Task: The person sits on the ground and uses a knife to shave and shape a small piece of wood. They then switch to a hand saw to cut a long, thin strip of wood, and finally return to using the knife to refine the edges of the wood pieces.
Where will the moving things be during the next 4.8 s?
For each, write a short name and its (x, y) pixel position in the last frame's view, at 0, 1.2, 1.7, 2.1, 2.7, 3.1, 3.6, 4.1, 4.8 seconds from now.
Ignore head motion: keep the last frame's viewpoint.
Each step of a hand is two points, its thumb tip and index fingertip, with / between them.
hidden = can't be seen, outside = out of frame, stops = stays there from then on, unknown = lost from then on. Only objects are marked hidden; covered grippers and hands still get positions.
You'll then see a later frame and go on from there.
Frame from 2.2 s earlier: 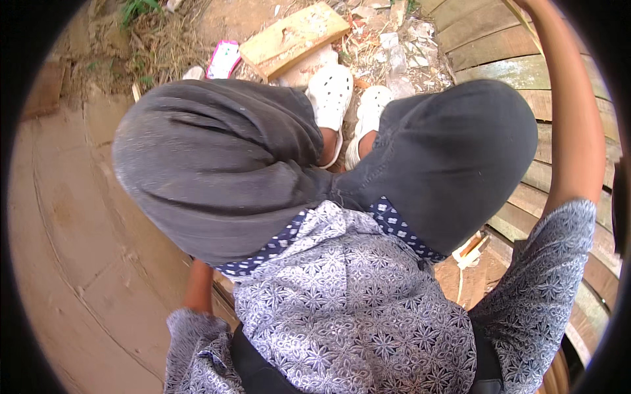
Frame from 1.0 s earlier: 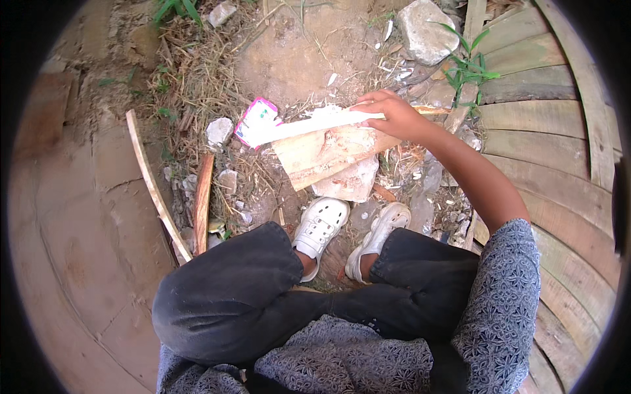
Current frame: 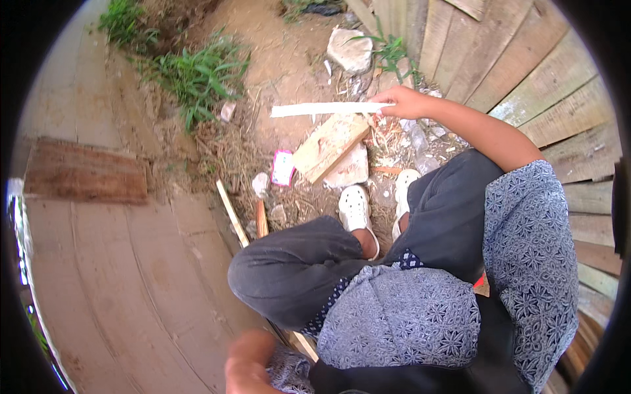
pale tapered wood strip: (335, 108) (353, 141) (354, 107) (376, 105) (347, 151) (362, 121) (364, 132) (377, 123) (368, 112)
thick rectangular wooden block: (330, 147) (325, 130) (330, 141) (327, 143) (330, 143) (330, 147) (334, 136) (344, 141) (344, 141)
left hand: outside (328, 164)/(317, 140) (321, 176)/(292, 142) (320, 179)/(280, 152) (331, 181)/(285, 166) (321, 182)/(286, 156) (333, 153)/(330, 142) (332, 151)/(334, 136) (315, 139)/(315, 138)
right hand: (380, 112)/(368, 105) (378, 136)/(366, 131) (389, 126)/(383, 116) (398, 123)/(394, 114) (384, 152)/(376, 144) (401, 128)/(392, 119) (391, 127)/(381, 119) (415, 105)/(410, 94) (473, 240)/(474, 239)

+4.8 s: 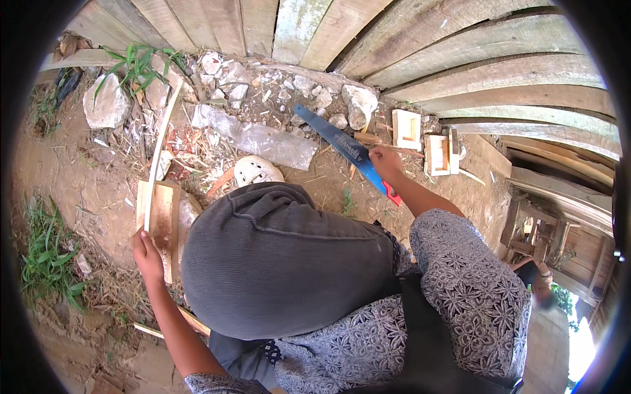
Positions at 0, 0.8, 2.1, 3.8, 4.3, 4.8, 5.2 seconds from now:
pale tapered wood strip: (159, 148) (142, 187) (158, 204) (144, 187) (147, 182) (147, 181) (142, 176)
small carving knife: (396, 149) (393, 93) (127, 157) (173, 196) (165, 203) stops
left hand: (142, 232)/(143, 225) (133, 253)/(125, 244) (156, 261)/(154, 263) (166, 234)/(144, 243) (170, 233)/(159, 235) (170, 234)/(160, 238) (163, 214)/(149, 218)
right hand: (369, 155)/(370, 151) (383, 92)/(391, 89) (145, 158)/(150, 151) (195, 194)/(181, 188) (186, 198)/(172, 192) stops

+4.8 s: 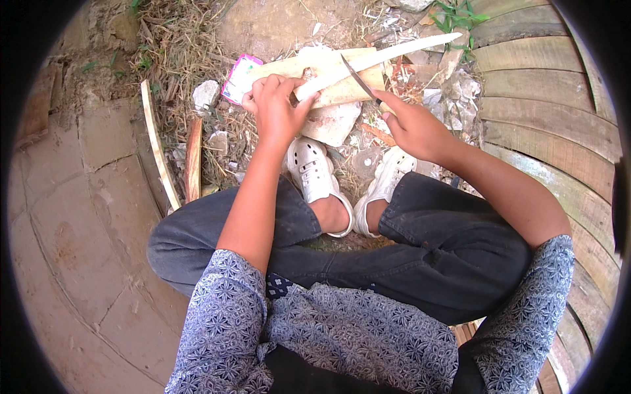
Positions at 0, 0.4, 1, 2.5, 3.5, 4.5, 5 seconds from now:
pale tapered wood strip: (375, 58) (385, 54) (389, 53) (388, 52) (405, 60) (343, 53) (314, 50)
small carving knife: (367, 88) (365, 87) (354, 71) hidden hidden hidden hidden
hand saw with red handle: (455, 181) (455, 181) hidden hidden hidden (550, 305) (443, 167)
left hand: (313, 98)/(302, 86) (341, 85)/(329, 67) (343, 82)/(332, 72) (289, 86)/(289, 68) (328, 117)/(311, 80) (297, 68)/(295, 62) (276, 73)/(272, 69)
right hand: (391, 117)/(378, 90) (391, 119)/(379, 93) (376, 99)/(364, 78) (446, 248)/(458, 241) (427, 266)/(433, 268) (533, 368)/(548, 356) (508, 239)/(518, 194)

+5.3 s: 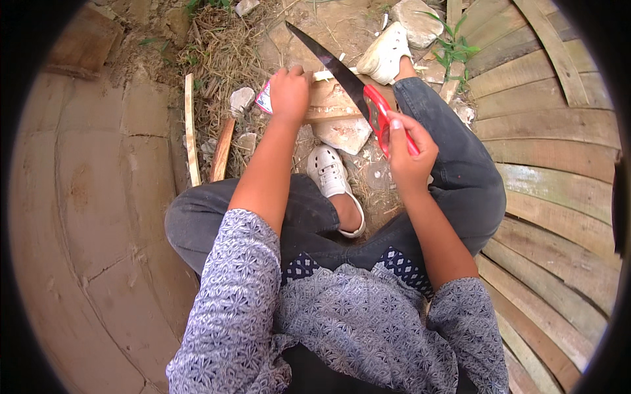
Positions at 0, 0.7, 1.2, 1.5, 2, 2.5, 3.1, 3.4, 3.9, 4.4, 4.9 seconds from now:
pale tapered wood strip: (347, 72) (341, 72) (359, 90) (356, 94) (345, 76) (353, 80) (355, 78) (353, 78) stops
hand saw with red handle: (355, 91) (370, 98) (435, 127) (431, 131) (361, 104) (336, 107) (349, 98) (344, 99) (347, 100) (345, 101) (364, 133)
left hand: (310, 82)/(309, 77) (313, 86)/(306, 80) (321, 106)/(314, 93) (337, 126)/(317, 89) (323, 108)/(301, 75) (316, 85)/(305, 77) (315, 82)/(305, 82) (319, 89)/(306, 88) stops
right hand: (395, 122)/(389, 114) (406, 138)/(400, 130) (472, 186)/(461, 167) (460, 190)/(452, 174) (397, 152)/(387, 134) (360, 152)/(362, 129) (362, 136)/(368, 114) (358, 136)/(361, 115) (364, 133)/(366, 111) (366, 131)/(363, 109) (385, 175)/(386, 149)

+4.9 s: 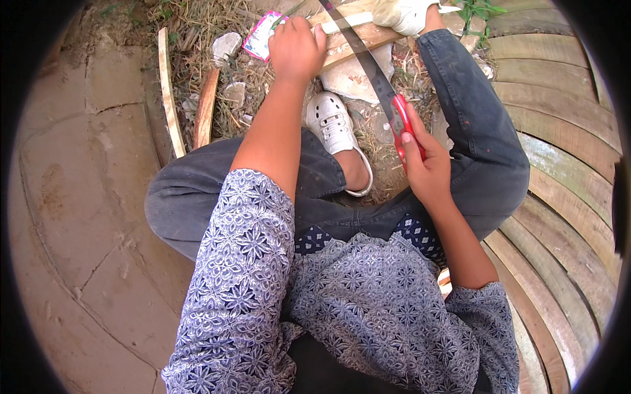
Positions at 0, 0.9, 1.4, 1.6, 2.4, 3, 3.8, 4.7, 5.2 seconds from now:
hand saw with red handle: (380, 82) (376, 68) (364, 48) (364, 53) (382, 82) (384, 85) (376, 66) (383, 92) (386, 92)
right hand: (404, 133)/(406, 103) (404, 115)/(403, 88) (388, 79)/(387, 54) (389, 87)/(387, 61) (402, 122)/(403, 90) (401, 133)/(402, 99) (397, 110)/(395, 77) (404, 138)/(406, 104) (412, 149)/(414, 114)

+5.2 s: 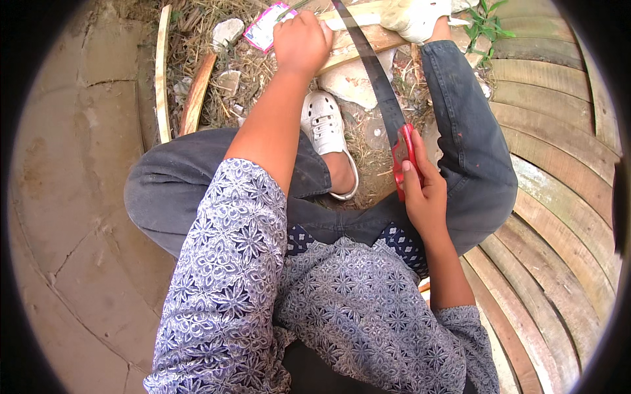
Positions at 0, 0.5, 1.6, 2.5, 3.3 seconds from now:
hand saw with red handle: (386, 98) (381, 87) (390, 70) (433, 95) (381, 58)
left hand: (325, 24)/(311, 25) (324, 24)/(310, 24) (339, 28)/(316, 19) (340, 43)/(328, 33) (334, 37)/(322, 29)
right hand: (405, 159)/(412, 124) (395, 146)/(402, 112) (417, 120)/(421, 96) (456, 172)/(461, 135) (396, 112)/(406, 85)

